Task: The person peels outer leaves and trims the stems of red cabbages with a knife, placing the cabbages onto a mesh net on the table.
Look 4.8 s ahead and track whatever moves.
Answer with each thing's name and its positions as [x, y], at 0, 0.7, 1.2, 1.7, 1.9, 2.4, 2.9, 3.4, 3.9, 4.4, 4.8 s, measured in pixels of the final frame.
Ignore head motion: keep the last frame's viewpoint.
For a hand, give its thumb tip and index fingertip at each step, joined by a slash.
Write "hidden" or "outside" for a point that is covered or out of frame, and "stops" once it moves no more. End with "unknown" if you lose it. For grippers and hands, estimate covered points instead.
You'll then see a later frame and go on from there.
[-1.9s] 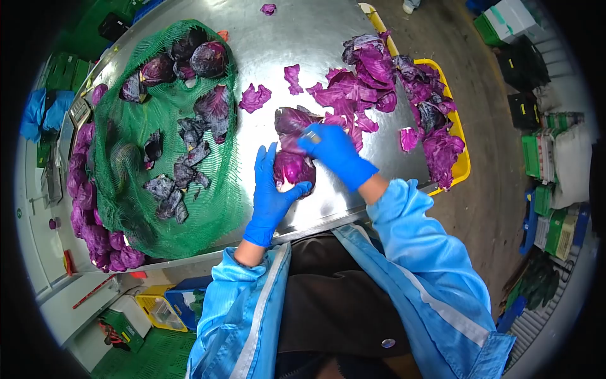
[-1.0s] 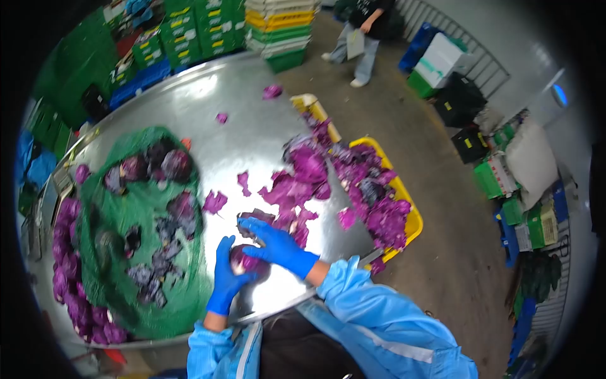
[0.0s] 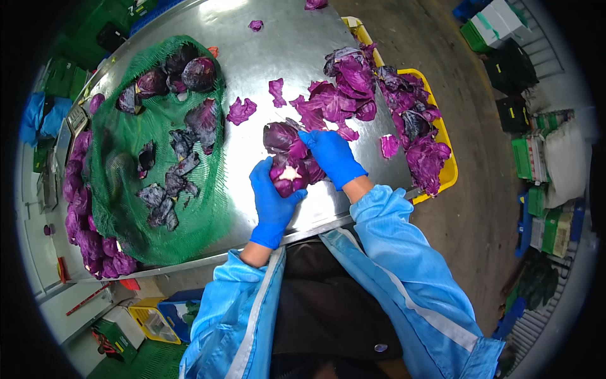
red cabbage: [288, 175] [268, 180] [266, 178] [263, 184] [266, 185] [259, 182] [273, 181] [256, 192] [249, 195] [255, 196] [265, 199]
curved knife: [296, 126] [283, 156] [289, 162] [299, 161] [263, 150] [288, 165] [291, 140] [284, 175] [287, 163] [306, 152] [280, 173]
left hand: [304, 192]/[269, 160] [282, 199]/[244, 174] [267, 193]/[243, 163] [262, 197]/[242, 161] [272, 201]/[238, 167] [276, 197]/[238, 166] [287, 201]/[256, 165] [275, 211]/[234, 179] [254, 199]/[226, 180] [239, 206]/[237, 176] [273, 217]/[238, 182]
right hand: [296, 135]/[307, 146] [290, 178]/[285, 157] [280, 180]/[278, 155] [281, 172]/[288, 148] [269, 174]/[277, 165] [281, 180]/[289, 144] [286, 145]/[295, 159] [264, 184]/[285, 172] [292, 185]/[296, 189] [290, 158]/[298, 127] [267, 186]/[274, 181]

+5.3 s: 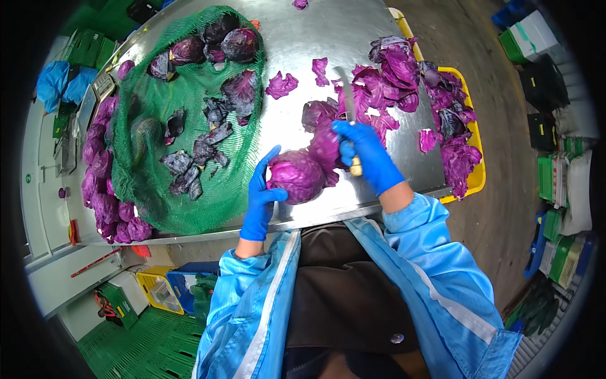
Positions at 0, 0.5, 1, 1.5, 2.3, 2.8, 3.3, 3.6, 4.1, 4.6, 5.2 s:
red cabbage: [295, 176] [270, 160] [248, 176] [118, 184] [97, 119] [91, 117] [101, 110] [103, 109] [103, 109] [103, 109] hidden
red cabbage with dark outer leaves: [240, 45] [240, 45] [240, 45] [240, 45] [240, 45] [240, 45] [240, 45] [240, 45] [239, 54] [217, 75] [293, 165]
curved knife: [350, 116] [350, 124] [286, 139] [325, 125] [329, 127] [328, 126] [330, 127] [330, 131] [329, 137] [326, 138] [335, 144]
left hand: [290, 196]/[276, 151] [237, 161]/[278, 144] [212, 176]/[231, 158] [100, 198]/[107, 183] [104, 112]/[86, 118] [99, 107]/[93, 112] [108, 109]/[96, 106] [156, 55]/[157, 50] [237, 67]/[235, 40] [218, 64]/[202, 58] [292, 187]/[292, 131]
right hand: [333, 125]/[340, 135] [329, 135]/[337, 96] [286, 168]/[282, 151] [322, 137]/[321, 139] [319, 147]/[319, 149] [317, 146]/[318, 150] [318, 146]/[318, 150] [318, 145]/[317, 149] [318, 147]/[319, 151] [318, 147]/[317, 148] [319, 145]/[320, 137]

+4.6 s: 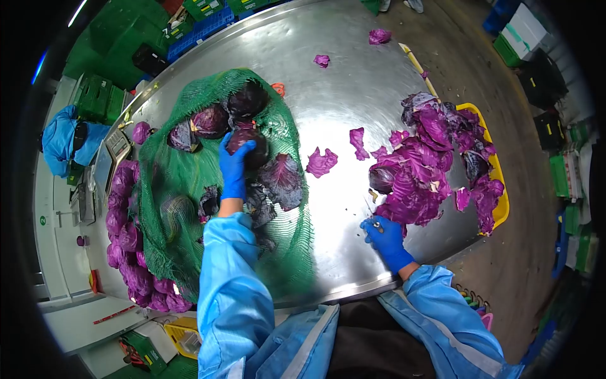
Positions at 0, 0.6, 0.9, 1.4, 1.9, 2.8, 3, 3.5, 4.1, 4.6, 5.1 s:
red cabbage with dark outer leaves: [247, 149] [345, 247] [340, 243] [347, 236] [347, 242] [351, 239] [359, 237] [368, 270] [348, 250] [347, 252] [355, 257]
curved knife: [372, 215] [385, 225] [370, 240] [362, 234] [378, 235] [365, 229] [373, 229] [388, 223] [375, 232] [363, 216] [381, 235]
left hand: [251, 143]/[230, 133] [350, 273]/[348, 223] [363, 264]/[325, 231] [365, 257]/[333, 220] [363, 269]/[332, 229] [363, 258]/[331, 217] [377, 257]/[341, 220] [377, 290]/[368, 256] [368, 268]/[337, 234] [364, 270]/[331, 243] [371, 282]/[350, 234]
right hand: [365, 225]/[364, 226] [372, 230]/[368, 218] [361, 253]/[364, 230] [372, 251]/[377, 246] [374, 245]/[367, 215] [355, 244]/[351, 214] [367, 238]/[368, 215] [392, 239]/[396, 230] [370, 248]/[374, 226] [360, 221]/[362, 226] [368, 252]/[368, 219]

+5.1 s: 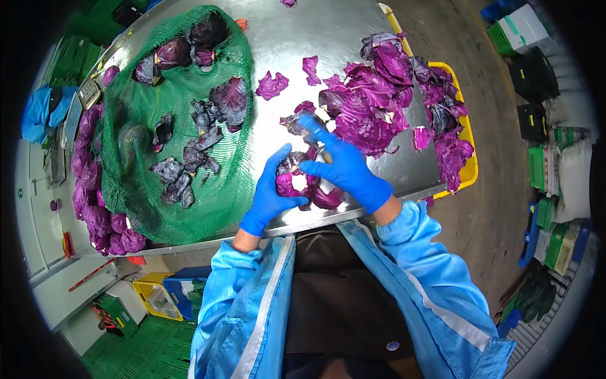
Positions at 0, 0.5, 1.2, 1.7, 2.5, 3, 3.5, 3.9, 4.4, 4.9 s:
red cabbage with dark outer leaves: [296, 178] [289, 179] [290, 180] [300, 179] [303, 166] [312, 160] [317, 154] [303, 179] [298, 176] [300, 175]
curved knife: [319, 147] [284, 152] [288, 159] [294, 153] [321, 147] [312, 146] [329, 126] [355, 124] [320, 160] [309, 152]
left hand: [309, 201]/[287, 147] [304, 186]/[273, 156] [303, 192]/[277, 155] [309, 204]/[285, 146] [317, 205]/[282, 173] [324, 170]/[298, 131] [333, 173]/[301, 134] [321, 202]/[287, 158] [273, 159]/[271, 158] [306, 178]/[284, 161]
right hand: [303, 163]/[306, 130] [293, 173]/[299, 158] [306, 174]/[303, 154] [308, 176]/[308, 152] [304, 171]/[318, 146] [328, 161]/[333, 133] [327, 143]/[331, 133] [341, 128]/[348, 121] [307, 185]/[316, 151] [311, 173]/[314, 160]

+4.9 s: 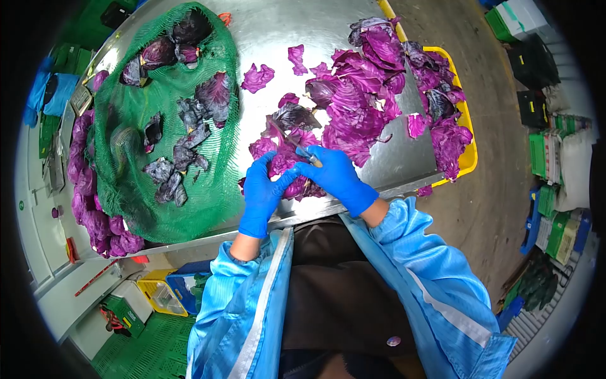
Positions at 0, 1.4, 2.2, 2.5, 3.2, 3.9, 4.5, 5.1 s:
red cabbage with dark outer leaves: [287, 169] [287, 187] [256, 173] [255, 157] [271, 162] [259, 173] [285, 185] [292, 206]
curved knife: [295, 145] [308, 171] [318, 131] [271, 123] [267, 155] [313, 123] [306, 137] [278, 160]
left hand: [294, 172]/[271, 155] [299, 200]/[283, 165] [245, 171]/[235, 144] [214, 163]/[237, 141] [289, 166]/[246, 141] [283, 192]/[234, 154] [300, 213]/[273, 151] [296, 237]/[301, 180]
right hand: [297, 166]/[302, 152] [300, 187]/[301, 177] [310, 142]/[304, 125] [279, 159]/[282, 114] [286, 172]/[287, 137] [293, 132]/[312, 92] [286, 149]/[283, 127] [303, 177]/[299, 165]

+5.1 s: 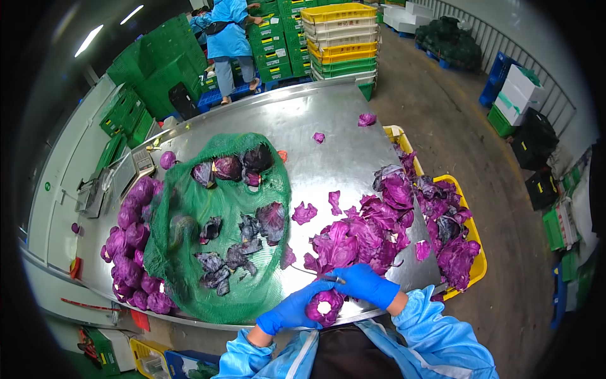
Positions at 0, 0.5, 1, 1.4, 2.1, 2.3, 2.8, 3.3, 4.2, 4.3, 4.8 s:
red cabbage with dark outer leaves: [324, 305] [296, 276] [303, 276] [312, 277] [314, 280] [306, 278] [300, 274] [299, 272] [311, 275] stops
curved knife: [317, 274] [335, 266] [337, 268] [326, 253] [352, 245] [383, 231] [331, 269] [345, 261] [357, 228] [352, 254] [309, 277]
left hand: [324, 326]/[333, 287] [272, 277]/[287, 262] [289, 276]/[295, 266] [311, 279]/[299, 261] [293, 271]/[308, 266] [285, 268]/[307, 264] [277, 265]/[297, 260] [277, 264]/[291, 261] [293, 265]/[306, 262] [294, 265]/[308, 262] [292, 267]/[304, 265]
right hand: [334, 287]/[332, 279] [320, 280]/[315, 247] [328, 281]/[332, 273] [324, 282]/[326, 264] [337, 278]/[336, 270] [352, 270]/[352, 263] [323, 278]/[323, 269] [335, 269]/[334, 255] [342, 255]/[344, 253] [340, 255]/[344, 244] [326, 292]/[325, 278]

